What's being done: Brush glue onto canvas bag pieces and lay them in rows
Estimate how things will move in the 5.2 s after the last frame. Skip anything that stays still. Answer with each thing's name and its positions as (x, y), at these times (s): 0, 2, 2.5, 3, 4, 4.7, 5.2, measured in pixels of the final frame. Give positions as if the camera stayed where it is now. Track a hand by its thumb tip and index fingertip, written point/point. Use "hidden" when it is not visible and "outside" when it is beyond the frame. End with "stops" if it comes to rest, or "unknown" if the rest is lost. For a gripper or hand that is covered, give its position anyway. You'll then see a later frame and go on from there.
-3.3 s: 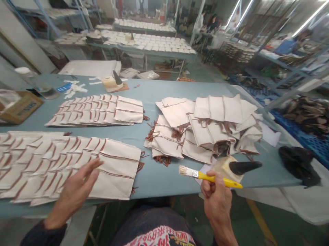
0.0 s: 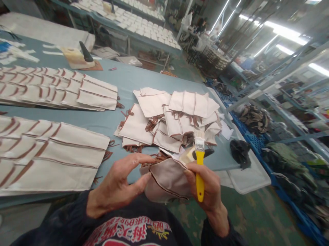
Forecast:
yellow-handled glue brush: (199, 166) (197, 165) (189, 148) (188, 146) (178, 127) (168, 118) (180, 167)
cream canvas bag piece with brown lining: (167, 179) (137, 158) (152, 170) (168, 168) (157, 174) (146, 161) (148, 201)
right hand: (187, 170)/(185, 171) (184, 161)/(187, 162) (177, 145)/(183, 149) (176, 144)/(179, 148) (166, 128)/(170, 131) (159, 124)/(160, 121) (159, 170)/(167, 170)

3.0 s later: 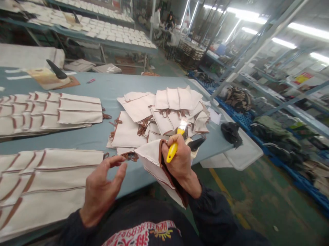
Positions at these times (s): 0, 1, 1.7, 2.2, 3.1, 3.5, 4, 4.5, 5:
yellow-handled glue brush: (176, 142) (163, 127) (153, 121) (171, 163) (204, 162) (184, 176) (162, 181) (207, 169) (223, 171)
cream canvas bag piece with brown lining: (160, 167) (153, 175) (141, 166) (147, 201) (166, 172) (139, 165) (132, 164) (162, 163) (176, 164)
left hand: (125, 163)/(122, 157) (134, 190)/(136, 180) (142, 196)/(135, 207) (149, 194)/(148, 195) (159, 175)/(164, 172) (140, 170)/(143, 177) (137, 168)/(138, 180) (164, 168)/(168, 177) (177, 172)/(184, 178)
right hand: (164, 143)/(168, 146) (152, 131)/(156, 132) (146, 128)/(146, 125) (152, 172)/(160, 170) (213, 169)/(192, 160) (177, 179)/(170, 173) (156, 182)/(153, 182) (202, 173)/(194, 176) (220, 171)/(209, 176)

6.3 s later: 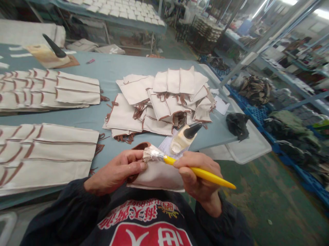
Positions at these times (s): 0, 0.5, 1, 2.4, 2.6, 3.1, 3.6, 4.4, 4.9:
yellow-handled glue brush: (188, 169) (191, 159) (186, 138) (192, 152) (189, 150) (184, 150) (181, 158) (199, 161) (193, 157)
cream canvas bag piece with brown lining: (156, 171) (157, 171) (159, 162) (132, 153) (135, 152) (140, 152) (144, 154) (153, 151) (148, 150)
left hand: (151, 165)/(155, 168) (150, 166)/(151, 168) (144, 167)/(145, 171) (131, 155)/(128, 156) (133, 154)/(132, 155) (137, 158)/(139, 157) (140, 156)/(141, 158) (143, 160)/(150, 163) (143, 158)/(145, 165)
right hand: (184, 171)/(175, 172) (184, 160)/(177, 156) (185, 135)/(177, 134) (197, 147)/(190, 151) (193, 147)/(186, 150) (185, 148)/(182, 148) (181, 163)/(177, 160) (205, 158)/(201, 160) (205, 146)/(196, 155)

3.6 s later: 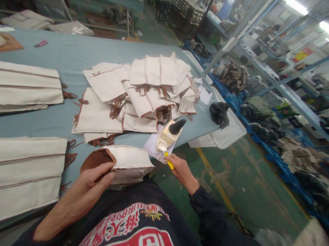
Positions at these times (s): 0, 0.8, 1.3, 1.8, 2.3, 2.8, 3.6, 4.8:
yellow-handled glue brush: (167, 158) (185, 158) (174, 169) (159, 176) (157, 177) (163, 172) (169, 153) (186, 150)
cream canvas bag piece with brown lining: (121, 165) (129, 163) (122, 164) (114, 166) (118, 167) (121, 165) (140, 183) (140, 177)
left hand: (115, 171)/(119, 169) (116, 178)/(127, 179) (115, 176)/(119, 183) (111, 183)/(122, 181) (112, 186)/(127, 178) (115, 184)/(129, 171) (120, 199)/(112, 219) (123, 182)/(120, 194)
right hand: (167, 162)/(164, 160) (190, 155)/(187, 157) (186, 156)/(178, 165) (168, 162)/(162, 172) (167, 164)/(161, 174) (166, 161)/(161, 171) (178, 139)/(173, 149) (194, 143)/(184, 150)

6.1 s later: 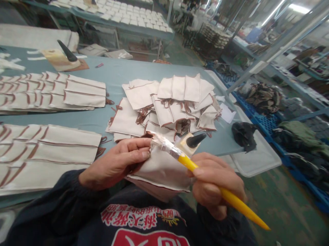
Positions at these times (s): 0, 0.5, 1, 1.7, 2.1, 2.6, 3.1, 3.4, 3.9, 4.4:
yellow-handled glue brush: (203, 175) (198, 161) (186, 146) (188, 153) (176, 180) (170, 176) (184, 163) (179, 165) (185, 155) (188, 163)
cream canvas bag piece with brown lining: (160, 167) (162, 166) (155, 166) (144, 181) (139, 179) (137, 173) (146, 175) (150, 180) (151, 176) (150, 179)
left hand: (157, 155)/(163, 152) (159, 155)/(166, 151) (153, 167)/(158, 166) (131, 183)/(136, 188) (131, 182)/(134, 190) (134, 178)/(139, 189) (139, 179)/(145, 184) (147, 183)/(148, 188) (144, 176)/(139, 184) (134, 185)/(125, 196)
right hand: (200, 190)/(193, 174) (186, 167)/(185, 158) (182, 146)/(177, 142) (195, 150)/(183, 152) (180, 173)/(168, 180) (182, 166)/(170, 176) (192, 161)/(181, 162) (176, 165)/(171, 161) (192, 153)/(182, 153) (201, 156)/(191, 162)

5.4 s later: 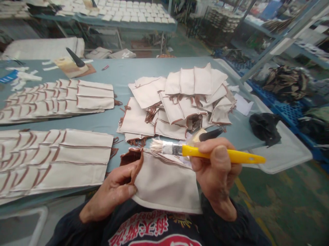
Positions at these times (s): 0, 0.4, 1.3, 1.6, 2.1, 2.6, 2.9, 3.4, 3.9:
yellow-handled glue brush: (206, 152) (211, 160) (207, 169) (215, 184) (231, 215) (207, 208) (219, 177) (216, 179) (231, 212)
cream canvas bag piece with brown lining: (163, 180) (165, 184) (157, 168) (173, 171) (176, 162) (173, 162) (174, 161) (172, 165) (175, 181)
left hand: (138, 187)/(134, 192) (140, 189)/(133, 192) (157, 177)/(161, 160) (159, 175)/(163, 163) (160, 172)/(156, 149) (161, 172)/(162, 151) (161, 171)/(161, 150) (165, 165)/(162, 141) (166, 177)/(168, 147)
right hand: (213, 144)/(197, 153) (214, 153)/(199, 159) (224, 166)/(206, 170) unknown

